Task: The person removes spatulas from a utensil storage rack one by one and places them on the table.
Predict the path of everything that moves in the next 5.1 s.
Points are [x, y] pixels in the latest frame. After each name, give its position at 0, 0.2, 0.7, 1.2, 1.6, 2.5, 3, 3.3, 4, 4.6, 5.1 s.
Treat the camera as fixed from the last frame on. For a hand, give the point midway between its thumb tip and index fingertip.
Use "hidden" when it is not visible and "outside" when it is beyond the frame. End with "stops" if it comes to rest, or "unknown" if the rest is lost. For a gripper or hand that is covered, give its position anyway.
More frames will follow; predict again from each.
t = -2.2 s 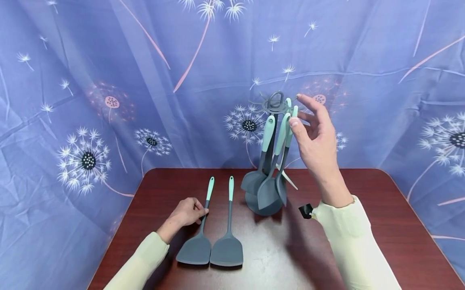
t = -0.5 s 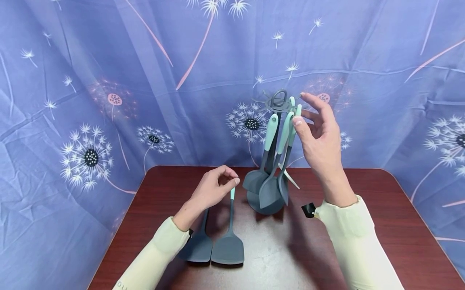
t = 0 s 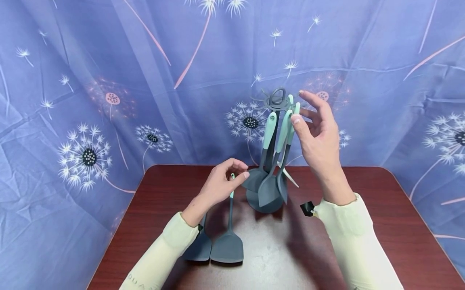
grey spatula with mint handle: [264, 155] [264, 155] [264, 155] [264, 155] [264, 155] [263, 155] [262, 155] [262, 154] [260, 155] [254, 154] [244, 153]
left hand: [249, 172] [252, 168] [259, 162] [265, 162] [266, 160] [265, 160] [264, 160] [263, 159] [262, 159] [256, 159] [247, 158]

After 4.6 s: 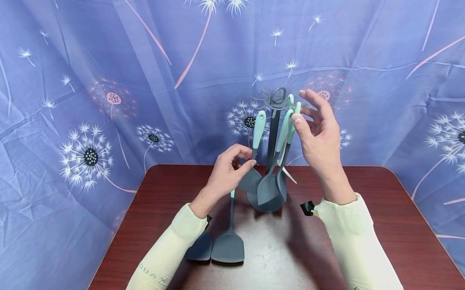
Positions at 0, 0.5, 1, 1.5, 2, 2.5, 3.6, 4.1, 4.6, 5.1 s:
grey spatula with mint handle: [254, 154] [245, 152] [234, 150] [222, 151] [209, 152] [196, 155] [184, 166] [180, 170] [177, 174] [175, 183]
left hand: [257, 158] [248, 158] [238, 157] [226, 157] [213, 160] [201, 162] [186, 169] [183, 173] [179, 178] [176, 185]

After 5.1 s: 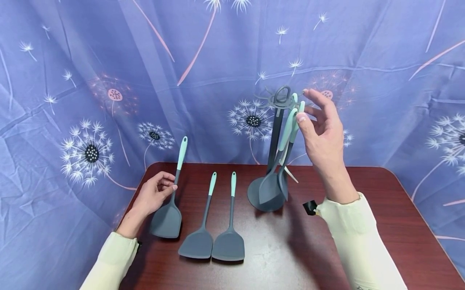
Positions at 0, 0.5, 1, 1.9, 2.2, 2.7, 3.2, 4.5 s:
grey spatula with mint handle: [176, 181] [176, 189] [179, 194] [180, 201] stops
left hand: [177, 183] [178, 189] [181, 195] [182, 202] [182, 203] [183, 204] [182, 206] [191, 185]

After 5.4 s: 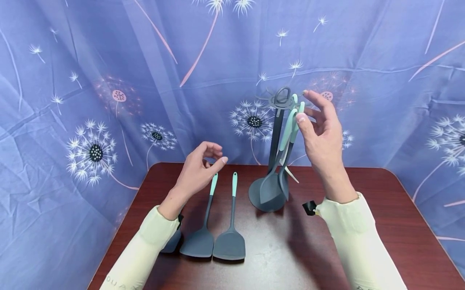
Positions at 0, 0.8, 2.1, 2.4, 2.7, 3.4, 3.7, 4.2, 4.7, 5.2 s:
white spatula with mint handle: [287, 168] [287, 168] [287, 168] [287, 168] [287, 168] [287, 168] [287, 168] [287, 168] [287, 168] [292, 150]
left hand: [226, 155] [250, 120] [272, 101] stops
right hand: [304, 103] [304, 103] [305, 102] [305, 102] [305, 103] [309, 103] [322, 105] [316, 116] [303, 121] [295, 128]

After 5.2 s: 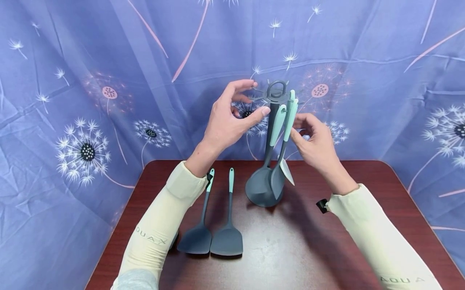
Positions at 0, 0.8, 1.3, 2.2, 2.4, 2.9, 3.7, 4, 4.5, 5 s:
white spatula with mint handle: [286, 146] [286, 142] [290, 138] [302, 134] [307, 135] [321, 139] [341, 144] [348, 146] [360, 147] [374, 149]
right hand: [290, 123] [289, 124] [293, 122] [307, 122] [313, 123] [329, 126] [348, 132] [356, 134] [370, 135] [386, 137]

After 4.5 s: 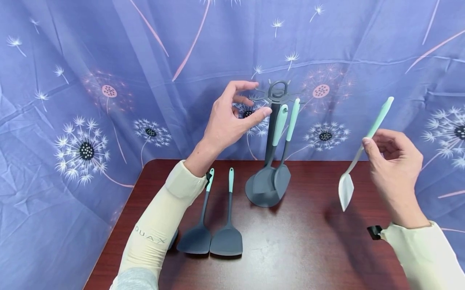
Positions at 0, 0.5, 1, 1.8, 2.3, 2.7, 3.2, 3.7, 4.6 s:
white spatula with mint handle: [362, 148] [376, 150] [390, 152] [404, 154] [409, 158] [411, 163] [408, 167] [405, 175] [403, 187]
right hand: [371, 136] [388, 138] [402, 139] [417, 142] [420, 144] [422, 146] [415, 151] [412, 157] [407, 168]

